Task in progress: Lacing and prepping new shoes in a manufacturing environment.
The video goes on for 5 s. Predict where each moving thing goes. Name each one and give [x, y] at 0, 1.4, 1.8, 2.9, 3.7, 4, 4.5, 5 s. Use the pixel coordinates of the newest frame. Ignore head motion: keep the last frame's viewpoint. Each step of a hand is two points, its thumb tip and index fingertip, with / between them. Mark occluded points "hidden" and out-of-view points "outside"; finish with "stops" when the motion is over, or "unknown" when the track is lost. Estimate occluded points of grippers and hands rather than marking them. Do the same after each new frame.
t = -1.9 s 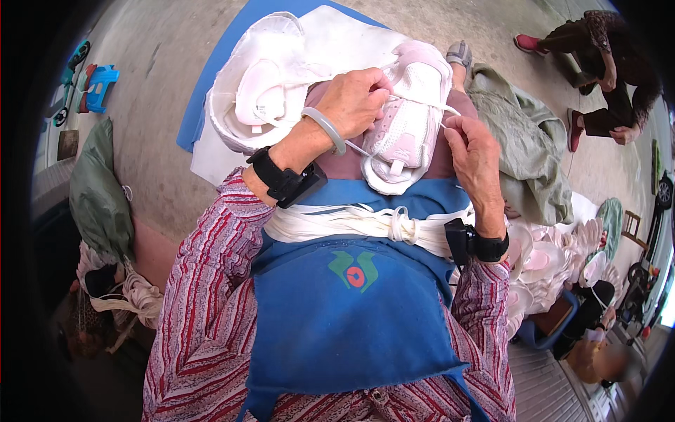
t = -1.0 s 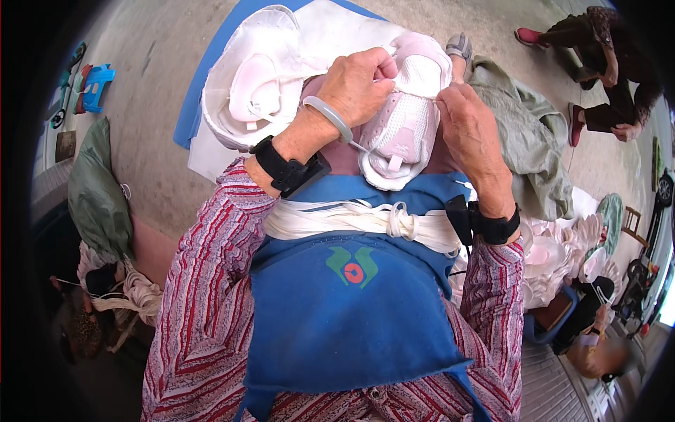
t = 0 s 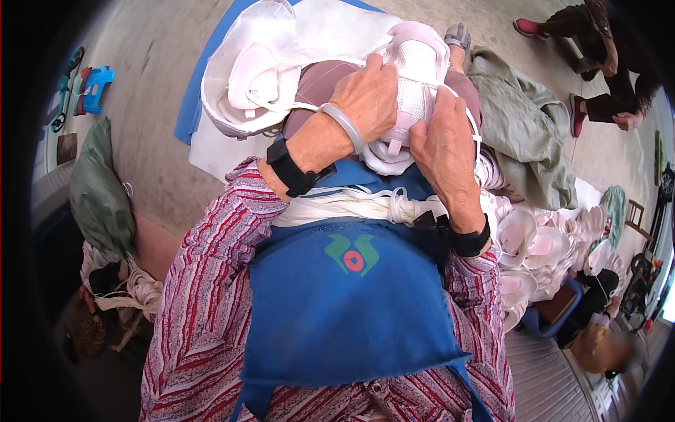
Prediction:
white flat shoelace: [420, 83] [427, 79] [411, 69] [400, 80] [399, 160] [413, 132] [455, 163] [414, 145]
left hand: [384, 96]/[388, 71] [420, 87]/[414, 77] [401, 85]/[399, 72] [376, 80]/[388, 64] [416, 94]/[421, 127] [439, 138]/[437, 154] [423, 227]/[414, 221] [398, 67]/[392, 63]
right hand: [421, 121]/[441, 89] [436, 101]/[433, 78] [419, 88]/[418, 70] [396, 86]/[411, 83] [384, 319]/[410, 305] [481, 155]/[450, 178] [465, 193]/[435, 197] [391, 194]/[372, 203]

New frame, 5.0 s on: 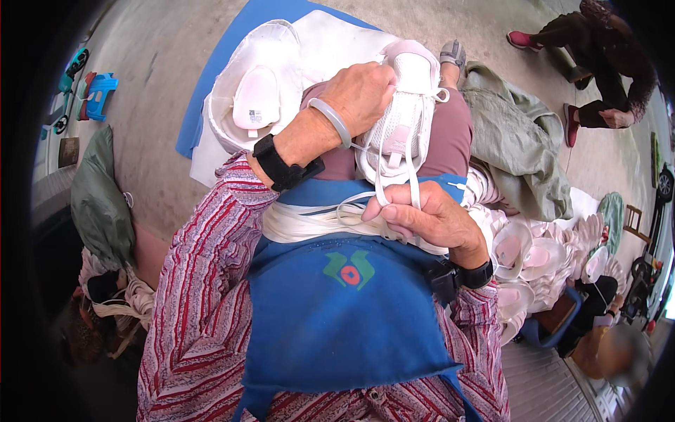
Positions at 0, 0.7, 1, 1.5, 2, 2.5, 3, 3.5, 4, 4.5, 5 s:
white flat shoelace: [406, 164] [420, 173] [409, 166] [363, 178] [409, 139] [403, 136] [391, 139] [389, 134] [383, 136] [382, 144] [380, 151]
left hand: [391, 88]/[385, 84] [390, 87]/[391, 89] [383, 84]/[379, 88] [413, 113]/[418, 134] [409, 160]/[400, 170] [400, 151]/[396, 166] [390, 158]/[384, 169] [388, 150]/[383, 161] [378, 152]/[374, 162] [367, 168]/[361, 180] [368, 172]/[359, 187]
right hand: [384, 211]/[367, 220] [408, 227]/[385, 239] [387, 225]/[366, 229] [317, 260]/[324, 258] [447, 122]/[447, 119] [427, 100]/[429, 102] [434, 97]/[429, 84] [436, 91]/[436, 84] [439, 95]/[433, 85] [430, 101]/[430, 98] [434, 99]/[431, 97]

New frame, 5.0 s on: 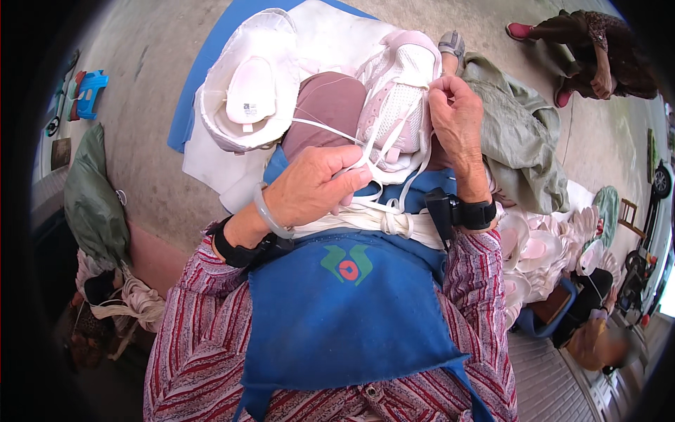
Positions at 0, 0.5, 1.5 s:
white flat shoelace: [380, 146] [368, 138] [294, 86]
left hand: [369, 168]/[359, 184] [357, 156]/[352, 183] [193, 11]/[239, 14]
right hand: [436, 92]/[432, 90] [433, 93]/[431, 95] [381, 170]/[370, 154]

